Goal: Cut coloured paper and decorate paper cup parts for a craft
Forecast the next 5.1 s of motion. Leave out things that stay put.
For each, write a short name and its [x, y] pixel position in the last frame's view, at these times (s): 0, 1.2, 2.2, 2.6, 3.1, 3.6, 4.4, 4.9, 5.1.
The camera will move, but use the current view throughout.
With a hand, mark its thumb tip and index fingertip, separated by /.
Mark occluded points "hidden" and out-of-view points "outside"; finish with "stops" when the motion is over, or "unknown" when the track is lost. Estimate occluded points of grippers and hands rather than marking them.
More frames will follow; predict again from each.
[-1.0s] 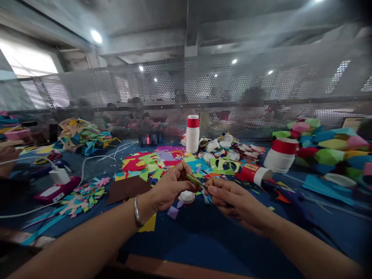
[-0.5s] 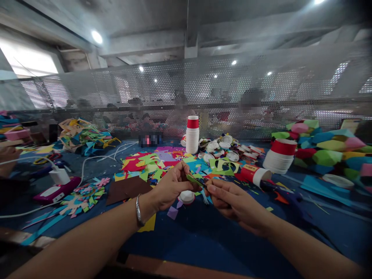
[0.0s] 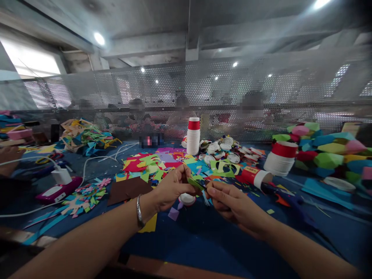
small green paper piece: [195, 184] [187, 173] [190, 177] [190, 177] [198, 185] [195, 182] [192, 178] [199, 190] [203, 195]
small black snip scissors: [208, 191] [205, 184] [207, 184] [207, 183] [208, 186] [209, 183] [213, 203] [209, 219] [209, 219]
left hand: [200, 193]/[189, 176] [192, 179]/[183, 170] [193, 183]/[188, 174] [193, 181]/[188, 172] [201, 193]/[192, 178] [197, 189]/[189, 176] [195, 184]/[192, 174] [206, 198]/[204, 190] [203, 197]/[200, 195]
right hand: [207, 187]/[212, 197] [206, 186]/[212, 194] [209, 182]/[212, 196] [209, 182]/[212, 196] [207, 184]/[211, 196] [209, 181]/[213, 192] [204, 203]/[212, 208] [207, 194]/[213, 203] [206, 196]/[213, 205]

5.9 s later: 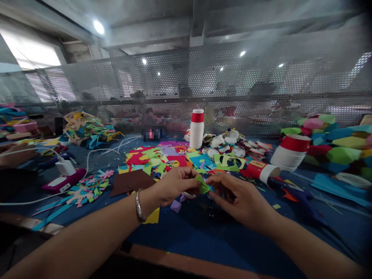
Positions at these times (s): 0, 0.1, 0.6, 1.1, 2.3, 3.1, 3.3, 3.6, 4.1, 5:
small green paper piece: [202, 184] [202, 184] [204, 185] [206, 183] [203, 181] [204, 177] [207, 184] stops
left hand: [208, 184]/[202, 184] [208, 186]/[203, 185] [210, 186]/[205, 185] [210, 195]/[207, 184] [210, 188]/[198, 177] [207, 182]/[202, 180] [210, 188]/[205, 186] [208, 187]/[203, 184] [209, 184]/[203, 182] [209, 186]/[206, 185]
right hand: [211, 194]/[205, 185] [211, 193]/[205, 192] [210, 190]/[209, 192] [212, 191]/[209, 192] [210, 187]/[206, 186] [209, 184]/[206, 185] [209, 181]/[208, 185] [210, 183]/[210, 188] [209, 183]/[213, 190] [210, 187]/[210, 188]

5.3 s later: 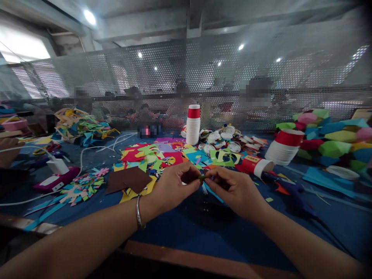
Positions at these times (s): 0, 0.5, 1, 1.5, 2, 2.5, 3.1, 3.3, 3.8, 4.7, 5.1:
small green paper piece: [202, 177] [200, 177] [199, 184] [199, 184] [197, 175] [186, 162] [185, 162] [185, 161] [185, 161] [189, 165] [189, 165]
small black snip scissors: [208, 207] [208, 207] [208, 207] [208, 207] [208, 207] [208, 207] [208, 203] [210, 203] [211, 184] [210, 180] [210, 179]
left hand: [201, 182]/[202, 180] [196, 183]/[202, 178] [198, 191]/[206, 176] [198, 191]/[206, 188] [202, 177]/[195, 173] [188, 162]/[185, 160] [185, 163]/[182, 160] [185, 162]/[183, 160] [184, 163]/[182, 158] [187, 166]/[185, 162] [187, 167]/[186, 162]
right hand: [207, 181]/[205, 181] [208, 184]/[210, 189] [205, 187]/[207, 192] [204, 190]/[207, 194] [205, 185]/[207, 189] [211, 204]/[211, 204] [208, 211]/[213, 209] [217, 214]/[215, 213] [212, 187]/[213, 190] [210, 181]/[215, 186] [210, 180]/[215, 184]

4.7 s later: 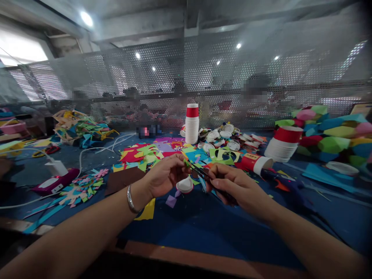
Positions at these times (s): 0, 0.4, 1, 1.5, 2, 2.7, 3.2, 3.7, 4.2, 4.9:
small green paper piece: [188, 164] [188, 164] [195, 169] [198, 174] [200, 175] [200, 177] [201, 180] [203, 183] [196, 183] [194, 175]
left hand: [186, 165]/[184, 161] [186, 166]/[184, 161] [198, 174]/[185, 163] [200, 178]/[183, 167] [201, 180]/[183, 169] [202, 184]/[196, 170] [203, 183]/[200, 180] [205, 189]/[204, 185] [200, 194]/[204, 189] [197, 178]/[194, 175]
right hand: [209, 180]/[214, 184] [209, 178]/[214, 183] [206, 171]/[209, 182] [207, 175]/[216, 192] [206, 177]/[218, 192] [203, 182]/[208, 183] [204, 183]/[208, 185] [206, 185]/[209, 185] [206, 194]/[205, 192] [204, 179]/[207, 184]

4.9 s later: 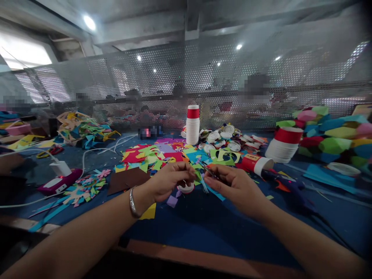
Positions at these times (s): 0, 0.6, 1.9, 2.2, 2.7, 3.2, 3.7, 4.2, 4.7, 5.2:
small green paper piece: [195, 175] [191, 163] [201, 171] [202, 171] [202, 171] [200, 170] [202, 172] [200, 170] [202, 173] [202, 172]
left hand: [198, 178]/[194, 176] [191, 163]/[188, 164] [202, 173]/[197, 173] [204, 174]/[197, 174] [202, 174]/[197, 174] [201, 170]/[195, 172] [201, 174]/[196, 175] [200, 174]/[194, 173] [201, 175]/[197, 176] [201, 174]/[197, 175]
right hand: [204, 179]/[208, 184] [206, 173]/[205, 188] [211, 173]/[212, 193] [211, 173]/[216, 193] [208, 174]/[217, 191] [207, 173]/[216, 190] [210, 176]/[219, 195] [212, 176]/[218, 195] [210, 177]/[220, 196] [211, 177]/[222, 196]

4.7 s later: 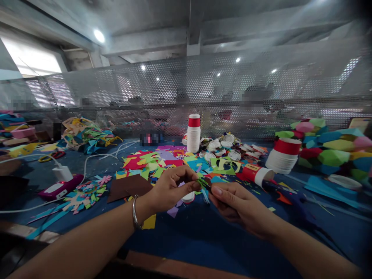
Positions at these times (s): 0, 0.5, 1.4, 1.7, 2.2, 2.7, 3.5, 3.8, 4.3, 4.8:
small green paper piece: [203, 182] [203, 182] [204, 188] [205, 194] [201, 208] [201, 199] [197, 188] [197, 190] [203, 185] [198, 176]
left hand: [201, 185]/[197, 185] [202, 184]/[198, 184] [207, 191]/[201, 191] [207, 193]/[202, 195] [199, 207]/[199, 208] [198, 198]/[199, 200] [202, 188]/[200, 190] [203, 187]/[199, 189] [205, 190]/[199, 188] [198, 179]/[194, 179]
right hand: [211, 187]/[221, 206] [212, 187]/[222, 207] [205, 188]/[212, 194] [205, 190]/[212, 196] [205, 188]/[209, 195] unknown

